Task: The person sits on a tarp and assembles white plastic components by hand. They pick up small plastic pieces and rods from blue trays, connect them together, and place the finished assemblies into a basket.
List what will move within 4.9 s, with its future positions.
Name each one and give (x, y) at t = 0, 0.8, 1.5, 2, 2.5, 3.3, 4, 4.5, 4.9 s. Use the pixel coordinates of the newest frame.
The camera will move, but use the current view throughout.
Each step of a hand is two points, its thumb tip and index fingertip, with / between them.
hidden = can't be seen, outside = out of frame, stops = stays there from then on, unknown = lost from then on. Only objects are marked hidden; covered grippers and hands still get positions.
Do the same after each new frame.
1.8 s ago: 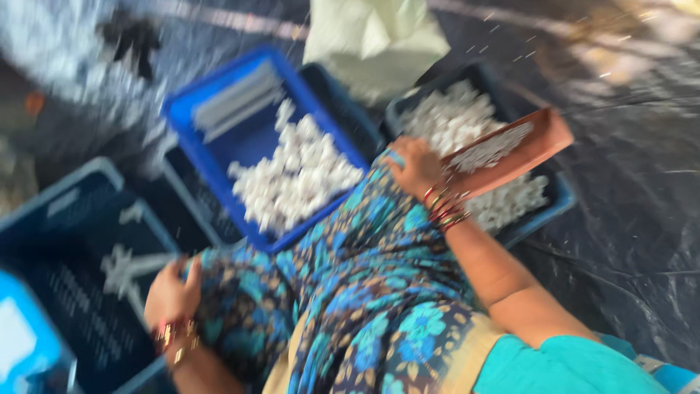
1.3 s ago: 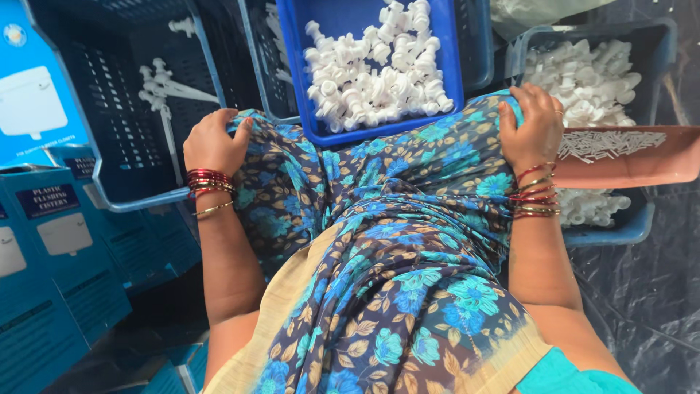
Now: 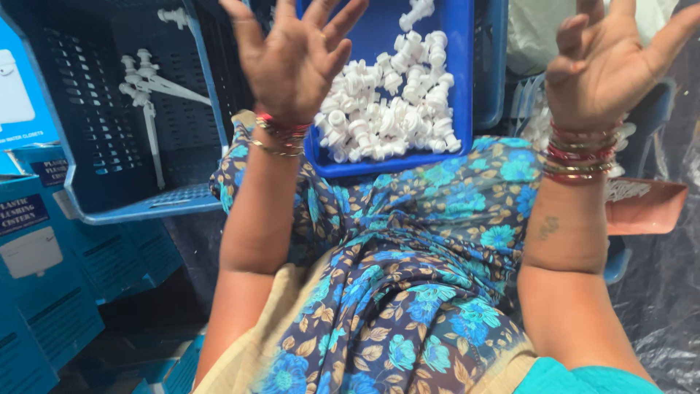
long white plastic rod: hidden (371, 10) (435, 46) (436, 54) (398, 97) (418, 85) (424, 83) stops
left hand: (227, 8)/outside (371, 44)/(362, 38) (353, 56)/(380, 74) (344, 53)/(345, 52) (334, 48)/(335, 51) (340, 53)/(341, 53) (351, 62)/(352, 61) stops
right hand: outside (415, 17)/outside (376, 63)/(375, 50) (393, 40)/(390, 20) (381, 51)/(389, 20) (367, 65)/(371, 44) (365, 66)/(369, 58) (363, 72)/(366, 60) (364, 72)/(365, 62)

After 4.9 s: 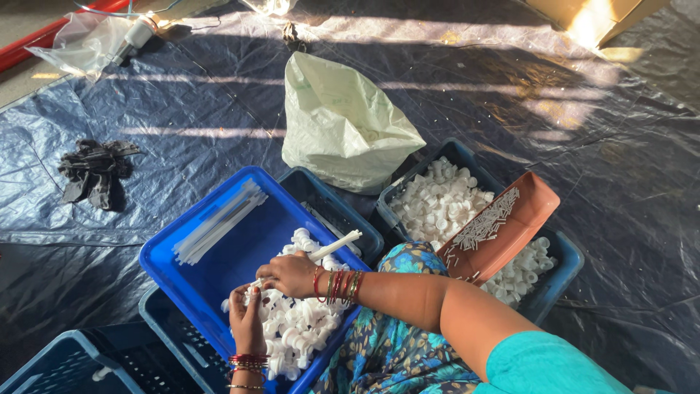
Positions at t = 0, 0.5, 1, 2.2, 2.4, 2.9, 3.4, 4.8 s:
long white plastic rod: (310, 258) (309, 262) (310, 263) (317, 232) (302, 245) (309, 250) (301, 263) (257, 292)
small white plastic fitting: (253, 291) (251, 293) (252, 293) (241, 279) (250, 277) (239, 304) (242, 298) (223, 324)
left hand: (255, 289)/(256, 287) (254, 290)/(255, 288) (254, 290)/(256, 287) (228, 278)/(238, 267) (255, 273)/(251, 265) (225, 295)/(229, 288) (226, 291)/(237, 287) (212, 313)/(211, 317)
right hand: (265, 288)/(263, 279) (264, 289)/(262, 279) (263, 287)/(263, 278) (299, 191)/(289, 197) (272, 253)/(263, 243) (262, 266)/(251, 263) (254, 293)/(244, 278) unknown

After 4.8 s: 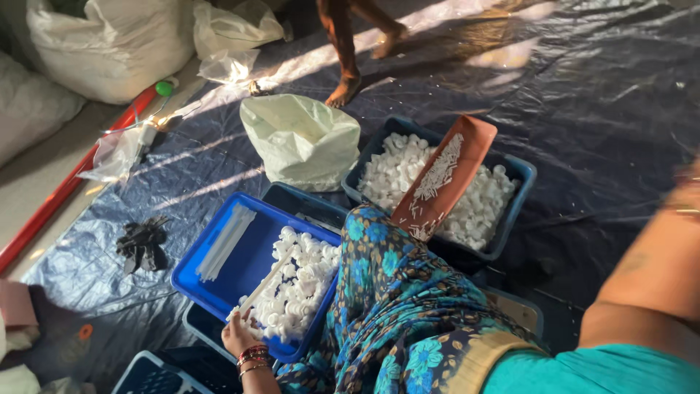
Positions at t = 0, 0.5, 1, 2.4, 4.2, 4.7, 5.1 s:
long white plastic rod: (265, 285) (274, 284) (278, 285) (276, 281) (251, 276) stops
small white plastic fitting: (244, 314) (255, 316) (259, 316) (259, 313) hidden hidden hidden
left hand: (233, 307)/(234, 311) (254, 300)/(255, 307) (266, 302)/(265, 310) (264, 304)/(259, 310) (365, 228)/(415, 208) (349, 262)/(360, 243) (320, 317)/(320, 298)

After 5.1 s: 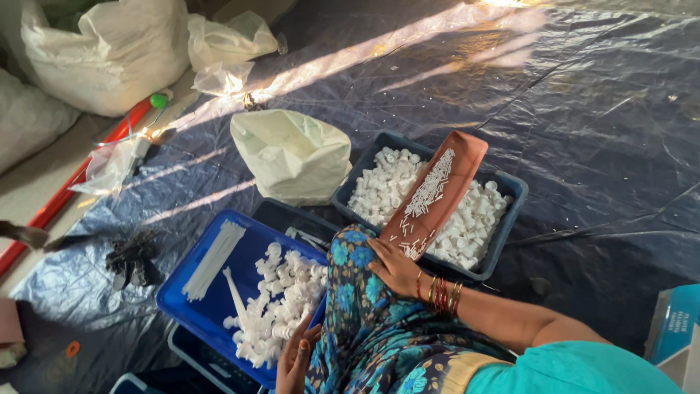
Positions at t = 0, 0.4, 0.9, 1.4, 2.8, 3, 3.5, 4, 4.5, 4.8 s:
left hand: (305, 341)/(306, 319) (324, 358)/(313, 340) (337, 362)/(325, 346) (341, 359)/(325, 339) (332, 342)/(328, 344) (346, 350)/(337, 351) (346, 352)/(338, 355) stops
right hand: (371, 266)/(371, 238) (366, 263)/(365, 235) (368, 261)/(369, 234) (370, 260)/(372, 233) (394, 178)/(416, 132) (416, 180)/(456, 126) (447, 201)/(524, 138) (428, 195)/(510, 133) (429, 197)/(506, 132) (437, 200)/(515, 136)

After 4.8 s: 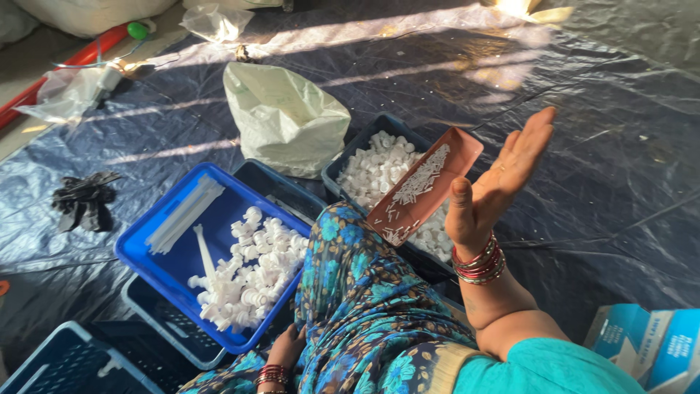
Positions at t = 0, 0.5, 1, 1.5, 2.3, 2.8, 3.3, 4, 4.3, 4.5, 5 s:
left hand: (308, 325)/(299, 331) (308, 325)/(298, 331) (307, 325)/(298, 330) (410, 347)/(410, 313) (515, 335)/(535, 281) (515, 307)/(534, 265) (418, 231)/(407, 236) (366, 299)/(364, 255) (367, 305)/(357, 262) (355, 310)/(340, 258) (223, 293)/(218, 286)
right hand: (458, 182)/(547, 132) (471, 210)/(594, 194) (456, 214)/(549, 214) (303, 231)/(299, 211) (307, 229)/(313, 213) (302, 231)/(313, 214) (305, 226)/(315, 208) (323, 293)/(312, 285) (348, 304)/(327, 293) (326, 292)/(314, 279) (407, 129)/(398, 138)

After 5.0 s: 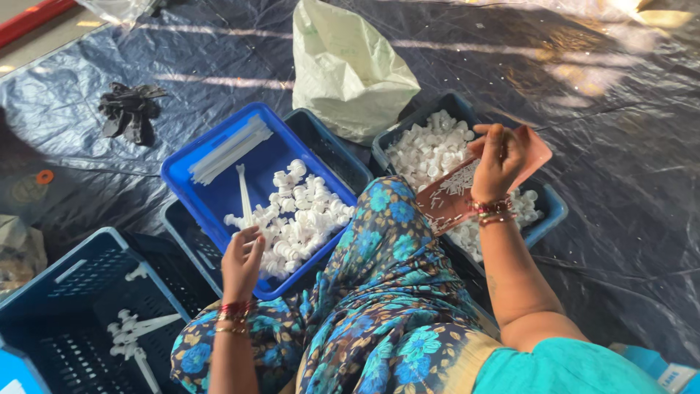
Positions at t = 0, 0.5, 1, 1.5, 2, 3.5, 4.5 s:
left hand: (261, 240)/(256, 231) (257, 238)/(247, 235) (260, 248)/(252, 246) (258, 247)/(255, 246) (251, 246)/(246, 246) stops
right hand: (496, 123)/(480, 129) (408, 138)/(437, 106) (550, 90)/(546, 105) (640, 159)/outside (637, 45)/(638, 65) (378, 358)/(375, 340) (566, 136)/(526, 141)

